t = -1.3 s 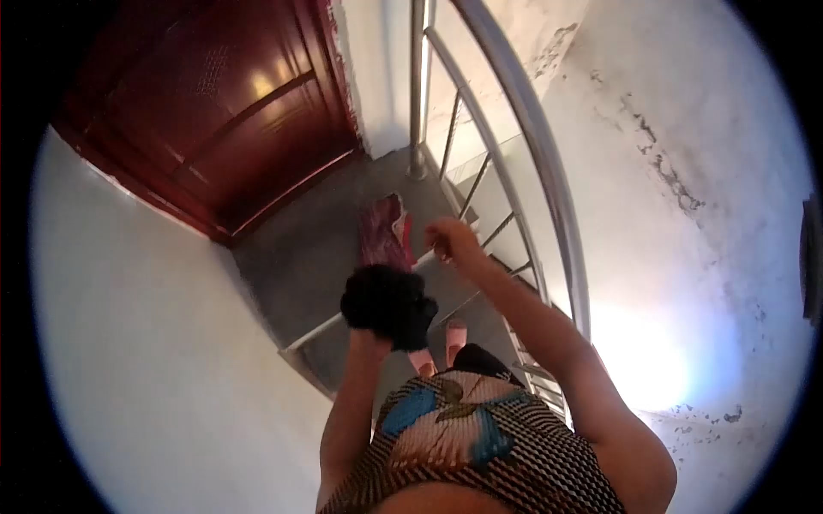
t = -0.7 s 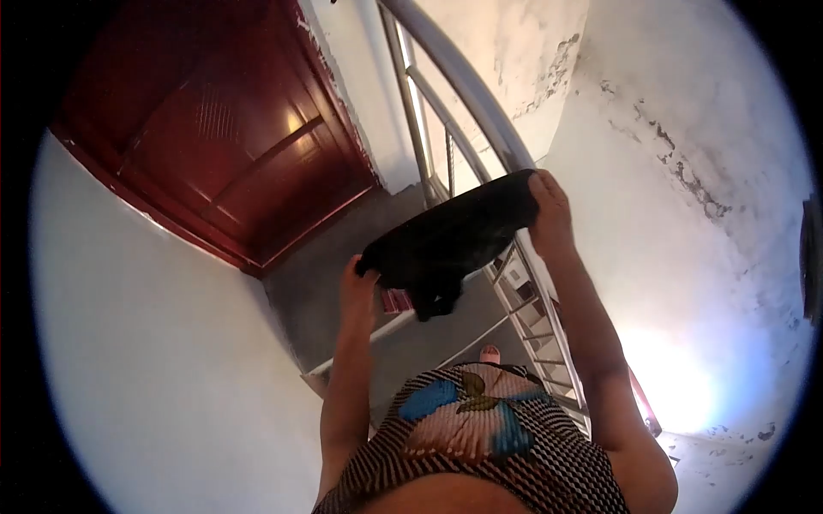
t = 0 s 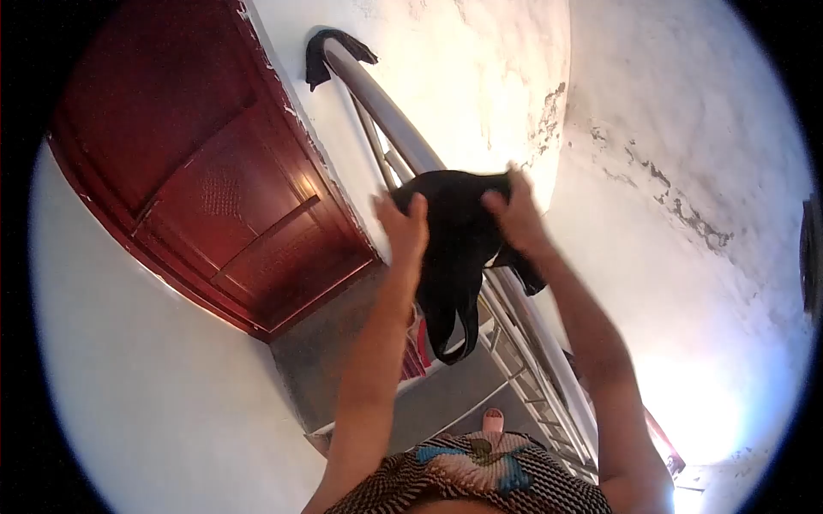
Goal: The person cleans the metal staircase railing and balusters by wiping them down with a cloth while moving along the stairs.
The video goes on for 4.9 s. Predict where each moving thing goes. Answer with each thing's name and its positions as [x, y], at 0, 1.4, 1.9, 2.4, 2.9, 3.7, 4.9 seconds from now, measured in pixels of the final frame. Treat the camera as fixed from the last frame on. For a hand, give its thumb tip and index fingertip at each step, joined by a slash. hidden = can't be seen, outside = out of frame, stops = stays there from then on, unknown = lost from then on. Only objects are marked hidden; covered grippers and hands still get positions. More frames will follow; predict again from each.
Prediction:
black cloth: [455, 238] [361, 117] [335, 84] [340, 73] [405, 149] [426, 170] [523, 339]
left hand: [419, 197]/[387, 189] [353, 81]/[342, 90] [320, 41]/[333, 49] [346, 80]/[352, 87] [420, 174]/[417, 175] [432, 155]/[426, 158] [506, 333]/[509, 334]
right hand: [489, 196]/[518, 163] [361, 107]/[362, 76] [327, 59]/[331, 35] [353, 91]/[353, 55] [426, 191]/[437, 147] [424, 195]/[436, 157] [520, 372]/[546, 341]

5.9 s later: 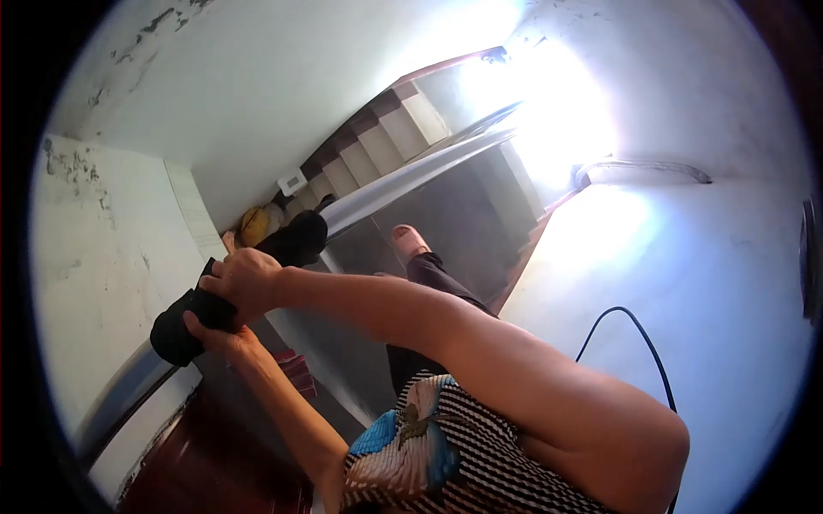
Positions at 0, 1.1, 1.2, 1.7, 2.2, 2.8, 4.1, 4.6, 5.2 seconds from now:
black cloth: [219, 298] [335, 219] [353, 212] [354, 206] [415, 193] [413, 187] [484, 145] [487, 139] [490, 133]
left hand: [185, 310]/[190, 296] [334, 213]/[326, 212] [358, 196]/[345, 204] [378, 186]/[359, 190] [377, 179]/[369, 178] [383, 179]/[371, 174] [470, 156]/[456, 148] unknown
right hand: [232, 324]/[204, 282] [372, 220]/[354, 187] [384, 210]/[367, 180] [393, 206]/[373, 178] [389, 193]/[373, 167] [398, 197]/[375, 166] [474, 153]/[454, 138] unknown

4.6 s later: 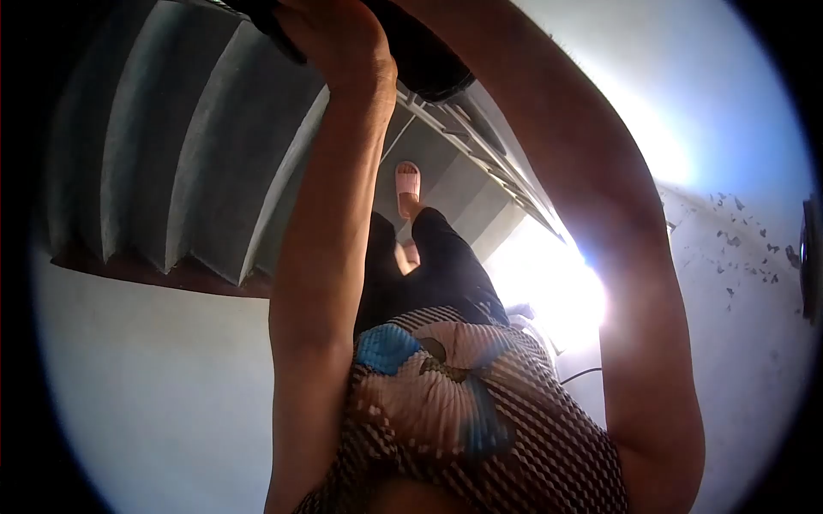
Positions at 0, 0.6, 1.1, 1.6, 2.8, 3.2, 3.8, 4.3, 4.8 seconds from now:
black cloth: [437, 46] [484, 89] [512, 128] [532, 147] [549, 189] [546, 190] [569, 223] [571, 228] [569, 239]

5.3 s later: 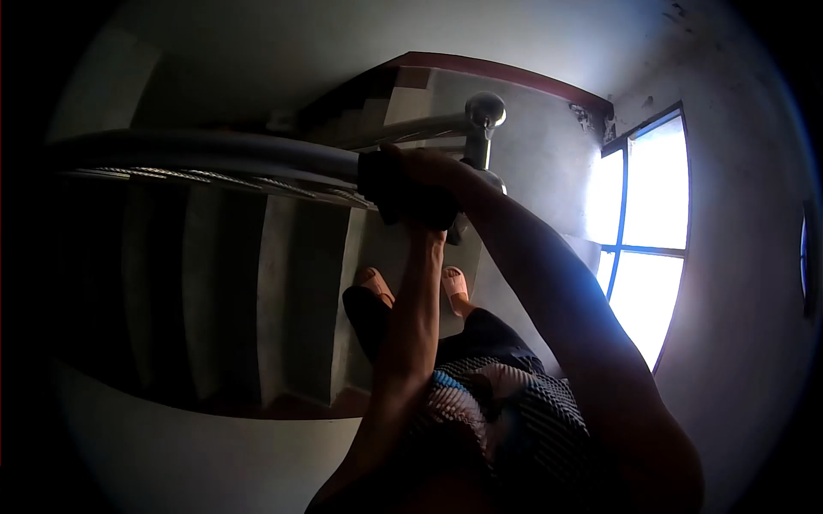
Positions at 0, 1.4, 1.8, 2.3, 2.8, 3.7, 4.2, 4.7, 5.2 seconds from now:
black cloth: [409, 193] [499, 172] [477, 205] [515, 230] [656, 285] [469, 130] [468, 121] [477, 128] [495, 112]
left hand: [402, 184]/[412, 165] [510, 195]/[506, 181] [511, 229]/[509, 217] [557, 284]/[556, 268] [679, 345]/[691, 330] [476, 153]/[466, 144] [467, 165]/[464, 150] stops
right hand: [385, 151]/[396, 164] [518, 180]/[502, 179] [506, 221]/[514, 199] [532, 260]/[535, 244] [620, 253]/[625, 240] [471, 127]/[470, 95] [462, 72]/[468, 74] [463, 110]/[463, 102] [472, 127]/[499, 125]

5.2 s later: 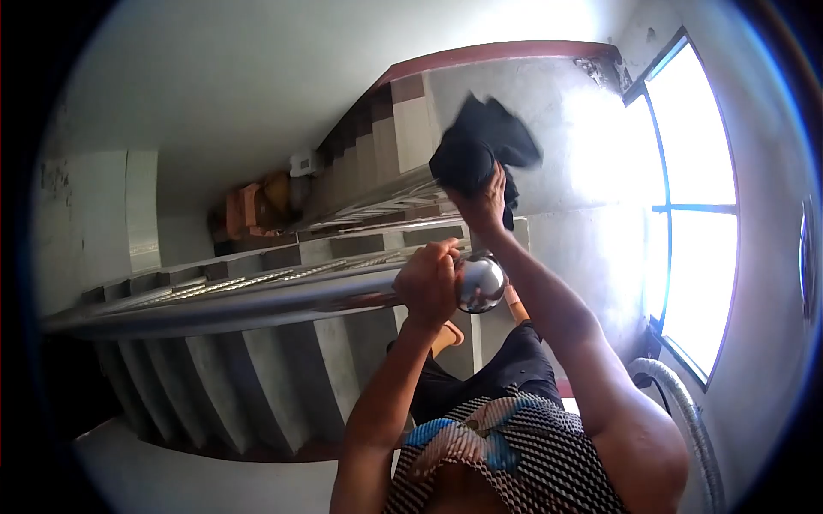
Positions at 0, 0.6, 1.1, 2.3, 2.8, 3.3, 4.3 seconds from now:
black cloth: [481, 146] [515, 205] [509, 213] [498, 211] [468, 240] [490, 253] [474, 292]
left hand: [450, 256]/[449, 243] [444, 256]/[448, 246] [454, 255]/[450, 247] [457, 262]/[452, 249] [473, 276]/[446, 249] [484, 287]/[448, 243] [437, 275]/[427, 259]
right hand: [461, 177]/[491, 158] [530, 204]/[529, 199] [495, 231]/[479, 220] [494, 181]/[475, 194] [494, 203]/[476, 214] [488, 253]/[480, 272] [457, 308]/[454, 299]

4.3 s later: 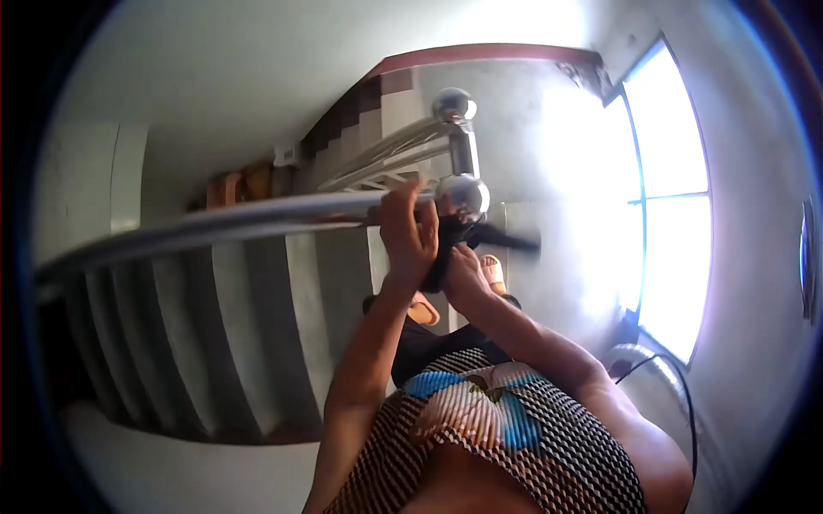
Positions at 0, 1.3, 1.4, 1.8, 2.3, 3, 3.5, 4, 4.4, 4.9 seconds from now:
black cloth: [460, 242] [429, 234] [453, 222] [470, 222] [283, 266] [339, 259] [152, 271] [68, 277] [138, 287] [87, 291]
left hand: [428, 204]/[418, 185] [397, 208]/[395, 209] [424, 183]/[419, 183] [433, 235]/[424, 238] [275, 262]/[271, 252] [311, 242]/[307, 228] [126, 260]/[126, 244] [61, 271]/[59, 251] [105, 248]/[110, 235] [71, 268]/[72, 267]
right hand: [442, 257]/[439, 249] [442, 173]/[429, 161] [445, 174]/[431, 163] [434, 178]/[433, 174] [438, 174]/[445, 174] [432, 185]/[436, 173] [209, 208]/[190, 184] [141, 250]/[131, 214] [147, 229]/[139, 205] [128, 245]/[112, 228]

